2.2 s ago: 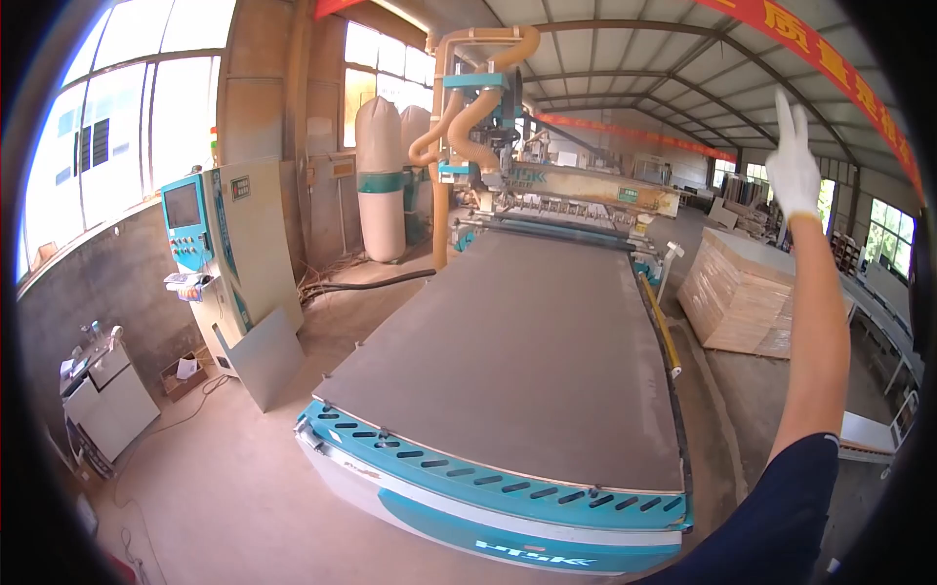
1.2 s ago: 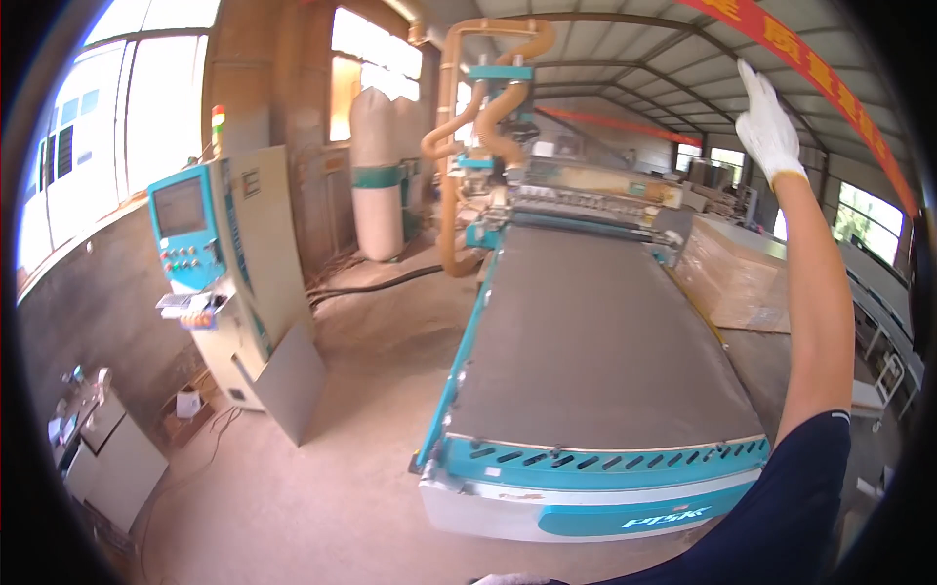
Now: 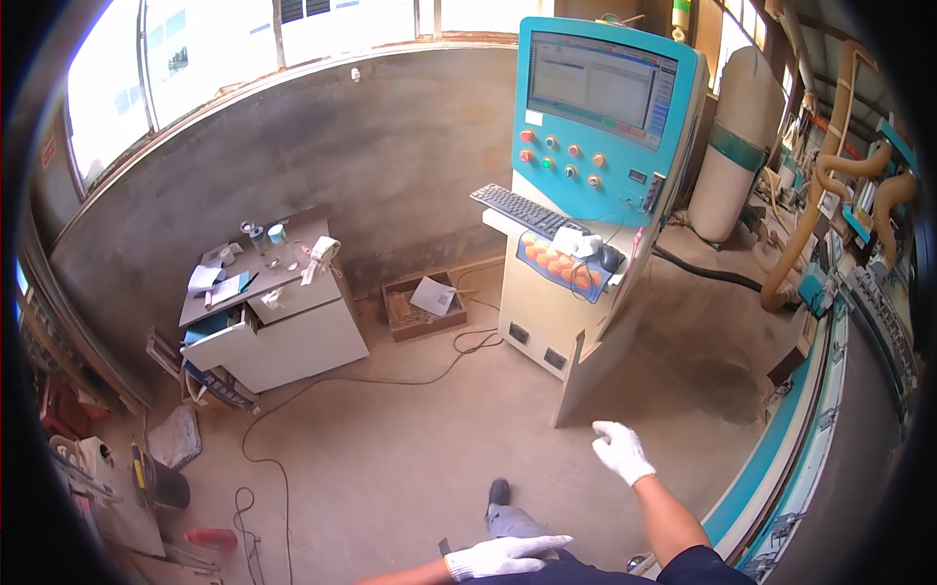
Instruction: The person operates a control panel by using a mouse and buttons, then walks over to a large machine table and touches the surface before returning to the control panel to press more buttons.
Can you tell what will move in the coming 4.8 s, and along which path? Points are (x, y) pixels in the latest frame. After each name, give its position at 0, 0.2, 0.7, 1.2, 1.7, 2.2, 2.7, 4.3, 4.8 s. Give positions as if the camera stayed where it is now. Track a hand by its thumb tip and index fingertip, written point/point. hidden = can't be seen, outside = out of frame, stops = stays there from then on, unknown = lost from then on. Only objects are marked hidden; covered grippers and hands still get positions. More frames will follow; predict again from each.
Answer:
left hand: (545, 563)/(563, 538) (519, 489)/(541, 481) (506, 365)/(528, 374) (482, 329)/(501, 346) (473, 326)/(491, 343) (477, 316)/(496, 332) (478, 329)/(499, 347) (495, 113)/(505, 97) (500, 139)/(506, 123)
right hand: (600, 441)/(598, 426) (603, 354)/(607, 337) (606, 278)/(618, 262) (612, 287)/(621, 272) (614, 287)/(621, 272) (614, 286)/(619, 271) (612, 283)/(618, 269) (612, 286)/(619, 273) (616, 288)/(624, 275)

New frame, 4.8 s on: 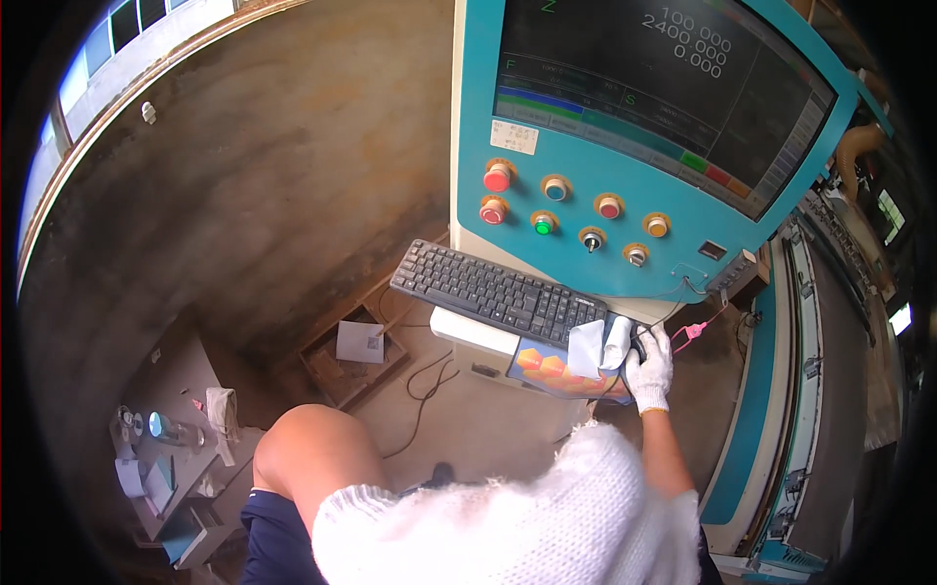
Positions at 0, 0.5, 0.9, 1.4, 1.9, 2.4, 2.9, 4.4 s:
left hand: (674, 552)/(706, 513) (613, 529)/(622, 498) (416, 350)/(420, 350) (413, 300)/(430, 296) (423, 308)/(425, 313) (407, 305)/(418, 315) (420, 308)/(420, 313) (414, 307)/(417, 310)

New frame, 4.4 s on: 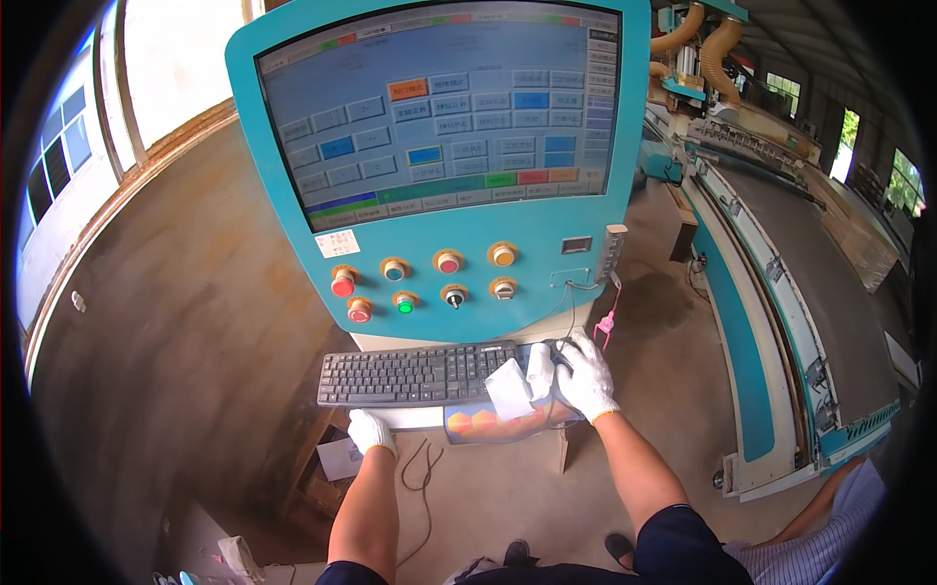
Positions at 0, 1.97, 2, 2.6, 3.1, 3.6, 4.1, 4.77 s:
left hand: (361, 412)/(366, 414) (352, 408)/(364, 407) (352, 405)/(368, 403) (344, 403)/(359, 400) (361, 415)/(365, 416) (368, 411)/(372, 413) (346, 403)/(360, 406) (391, 459)/(386, 459)
right hand: (563, 367)/(561, 347) (562, 366)/(560, 346) (564, 366)/(562, 346) (554, 361)/(551, 344) (565, 366)/(561, 345) (571, 366)/(569, 346) (556, 366)/(554, 345) (651, 522)/(665, 500)

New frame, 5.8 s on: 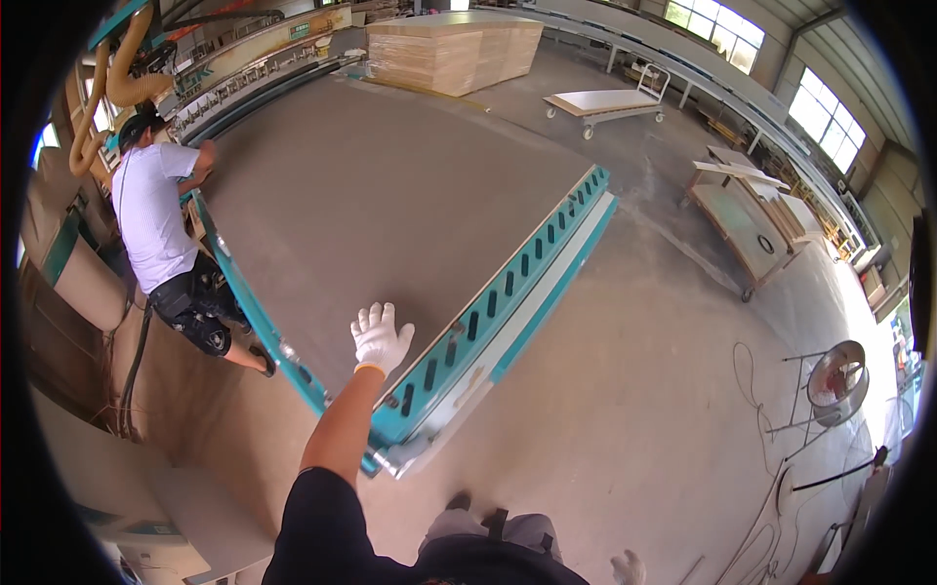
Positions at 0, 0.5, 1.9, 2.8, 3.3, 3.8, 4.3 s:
left hand: (405, 329)/(382, 307) (504, 215)/(476, 204) (507, 183)/(482, 179) (457, 143)/(442, 149) (480, 168)/(469, 175) (385, 141)/(368, 147) (312, 110)/(296, 114)
right hand: (610, 560)/(620, 552) (690, 392)/(686, 388) (412, 137)/(394, 130) (413, 139)/(392, 141) (358, 124)/(341, 123) (310, 112)/(299, 110) (291, 81)/(284, 81)

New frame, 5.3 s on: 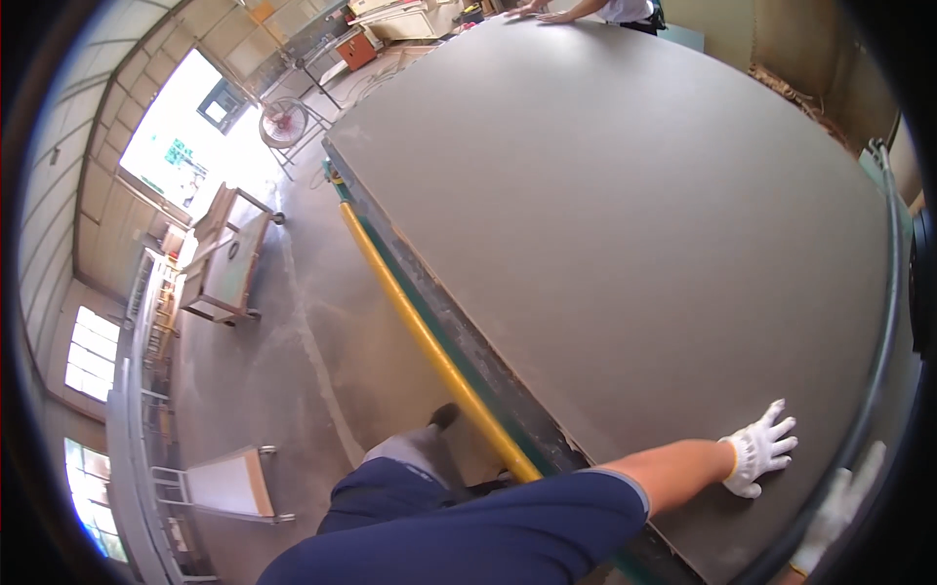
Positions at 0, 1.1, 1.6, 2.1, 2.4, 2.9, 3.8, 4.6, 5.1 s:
left hand: (748, 496)/(782, 460) (291, 308)/(293, 305) (281, 282)/(282, 291) (323, 138)/(327, 139) (342, 164)/(342, 167) (422, 47)/(426, 50) (531, 9)/(533, 11) (554, 17)/(551, 20) outside

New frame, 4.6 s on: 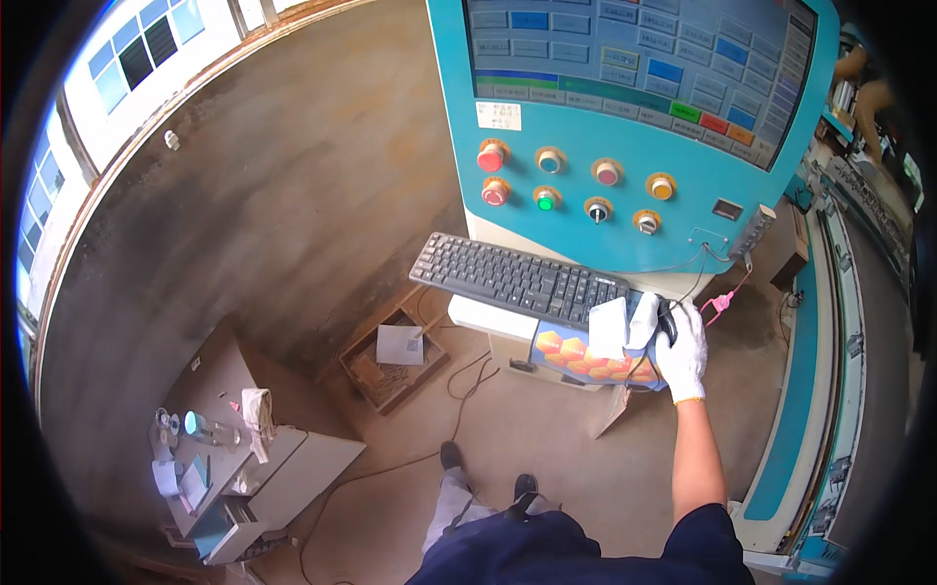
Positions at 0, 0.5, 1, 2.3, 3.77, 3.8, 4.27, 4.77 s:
black computer mouse: (668, 320) (667, 318) (672, 318) (690, 315) (672, 318) stops
left hand: (399, 579)/(400, 583) (434, 357)/(432, 344) (405, 503)/(400, 502) (448, 474)/(446, 471) (468, 477)/(462, 475) (468, 477)/(462, 476) (479, 475)/(474, 472) (591, 538)/(605, 530)

